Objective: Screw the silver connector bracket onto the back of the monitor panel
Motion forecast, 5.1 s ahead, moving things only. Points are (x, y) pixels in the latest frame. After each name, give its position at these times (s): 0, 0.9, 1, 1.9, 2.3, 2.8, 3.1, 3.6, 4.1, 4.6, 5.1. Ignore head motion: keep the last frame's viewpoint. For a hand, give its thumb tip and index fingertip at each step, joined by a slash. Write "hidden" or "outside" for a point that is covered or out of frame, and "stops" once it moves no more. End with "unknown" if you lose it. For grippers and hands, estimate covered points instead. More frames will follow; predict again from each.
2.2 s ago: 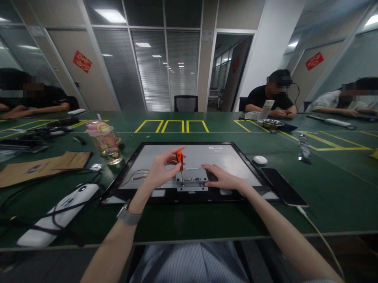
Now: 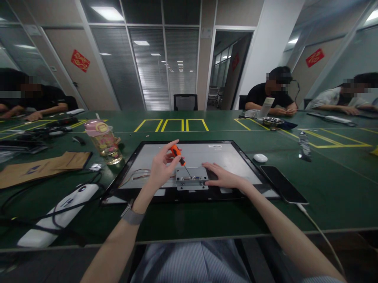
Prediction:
orange and black screwdriver: (182, 161) (193, 166) (193, 166) (196, 167) (195, 167) (192, 167) (191, 166) (191, 167) (189, 165) (187, 166) (185, 167)
left hand: (180, 157)/(178, 141) (192, 163)/(191, 149) (192, 163)/(191, 149) (194, 164)/(196, 151) (190, 162)/(194, 151) (189, 162)/(190, 151) (188, 161)/(190, 150) (188, 162)/(191, 152) (185, 160)/(189, 152) (185, 161)/(187, 155) (183, 162)/(181, 162)

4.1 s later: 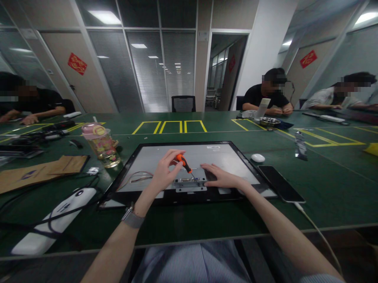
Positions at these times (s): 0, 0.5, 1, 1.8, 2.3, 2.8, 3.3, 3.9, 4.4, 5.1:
orange and black screwdriver: (187, 167) (185, 168) (183, 169) (169, 154) (147, 168) (146, 172) stops
silver connector bracket: (191, 181) (191, 181) (191, 181) (191, 181) (191, 181) (191, 180) (191, 177) (191, 173) (191, 175) (191, 179)
left hand: (183, 162)/(187, 153) (183, 162)/(185, 157) (181, 163)/(180, 164) (168, 150)/(163, 154) (145, 172)/(144, 169) (176, 183)/(177, 164) (179, 182)/(181, 167) (180, 176)/(182, 163) (180, 179)/(181, 165) (178, 187)/(182, 169)
right hand: (204, 186)/(199, 166) (204, 186)/(199, 166) (204, 186)/(199, 166) (204, 185)/(199, 167) (205, 186)/(199, 167) (204, 185)/(198, 168) (204, 182)/(202, 166) (201, 176)/(200, 162) (202, 177)/(199, 163) (205, 184)/(200, 166)

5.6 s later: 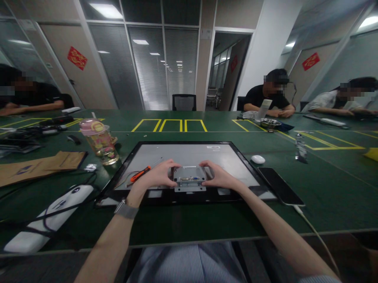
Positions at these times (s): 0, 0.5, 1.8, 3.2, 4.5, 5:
left hand: (176, 185)/(182, 168) (177, 185)/(182, 168) (182, 173)/(184, 170) (182, 172)/(183, 170) (181, 184)/(182, 171) (180, 185)/(182, 171)
right hand: (203, 184)/(199, 167) (203, 184)/(199, 167) (195, 179)/(192, 180) (200, 176)/(198, 178) (201, 186)/(200, 188) (202, 185)/(201, 188)

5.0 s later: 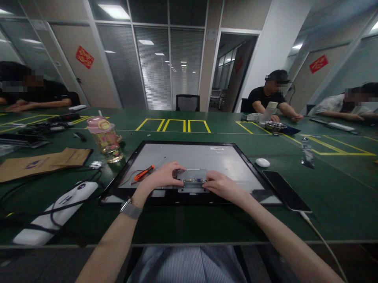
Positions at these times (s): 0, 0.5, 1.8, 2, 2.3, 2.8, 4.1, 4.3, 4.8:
orange and black screwdriver: (149, 170) (149, 170) (149, 170) (149, 170) (149, 170) hidden (212, 151) (219, 154) (216, 168)
left hand: (183, 185)/(186, 172) (184, 185)/(186, 171) (184, 185)/(186, 172) (184, 185)/(186, 172) (184, 186)/(186, 172) (168, 159)/(168, 159) (180, 157)/(182, 161) (183, 163)/(184, 165) (185, 166)/(186, 171)
right hand: (205, 187)/(204, 189) (205, 186)/(206, 189) (204, 186)/(204, 189) (205, 187)/(204, 190) (208, 187)/(203, 190) (208, 183)/(203, 185) (221, 157)/(222, 149) (234, 150)/(231, 146) (223, 162)/(222, 153)

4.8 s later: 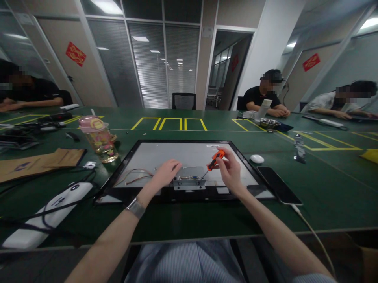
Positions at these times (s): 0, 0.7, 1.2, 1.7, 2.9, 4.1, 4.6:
left hand: (182, 165)/(183, 169) (182, 165)/(183, 169) (182, 166)/(183, 170) (182, 166)/(183, 169) (182, 166)/(183, 168) (174, 168)/(183, 165) (173, 169)/(182, 165)
right hand: (218, 159)/(217, 150) (216, 162)/(214, 152) (202, 157)/(203, 150) (208, 161)/(210, 152) (210, 160)/(208, 148) (213, 158)/(209, 149) (211, 161)/(209, 155)

